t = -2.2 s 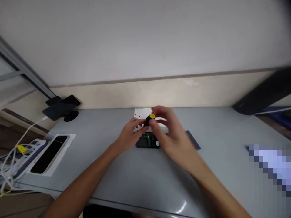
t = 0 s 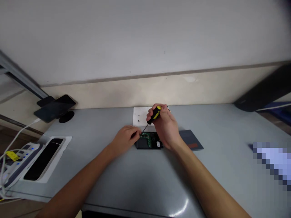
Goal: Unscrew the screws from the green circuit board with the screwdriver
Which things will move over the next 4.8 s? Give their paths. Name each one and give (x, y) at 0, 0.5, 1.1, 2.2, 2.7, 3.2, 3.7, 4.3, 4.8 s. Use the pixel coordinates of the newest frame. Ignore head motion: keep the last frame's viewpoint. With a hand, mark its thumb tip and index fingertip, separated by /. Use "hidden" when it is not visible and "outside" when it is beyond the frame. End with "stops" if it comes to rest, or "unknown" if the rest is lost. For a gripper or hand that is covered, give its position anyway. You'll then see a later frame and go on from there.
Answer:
right hand: (164, 103)/(155, 109) (159, 106)/(154, 111) (163, 102)/(153, 107) (162, 105)/(151, 112) (162, 105)/(151, 113) (162, 106)/(152, 113) (162, 106)/(152, 113) (164, 108)/(149, 115) (164, 109)/(151, 117)

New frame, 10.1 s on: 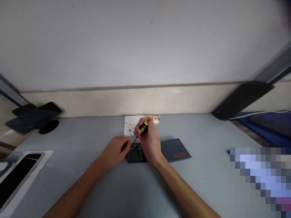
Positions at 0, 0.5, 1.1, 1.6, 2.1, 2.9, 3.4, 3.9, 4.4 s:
right hand: (151, 118)/(141, 125) (151, 117)/(141, 125) (151, 117)/(141, 125) (151, 118)/(142, 125) (143, 119)/(142, 122) (147, 118)/(142, 121) (145, 120)/(141, 125) stops

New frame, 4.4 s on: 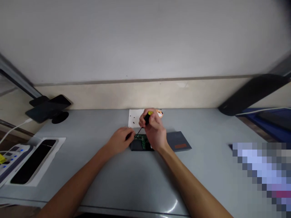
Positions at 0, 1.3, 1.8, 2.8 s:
black and yellow screwdriver: (145, 122) (148, 119) (170, 113) (181, 123)
left hand: (134, 134)/(134, 138) (135, 135)/(137, 135) (138, 127)/(140, 128) (154, 153)/(154, 136)
right hand: (150, 112)/(145, 117) (156, 110)/(151, 114) (184, 102)/(176, 106) (177, 124)/(174, 122)

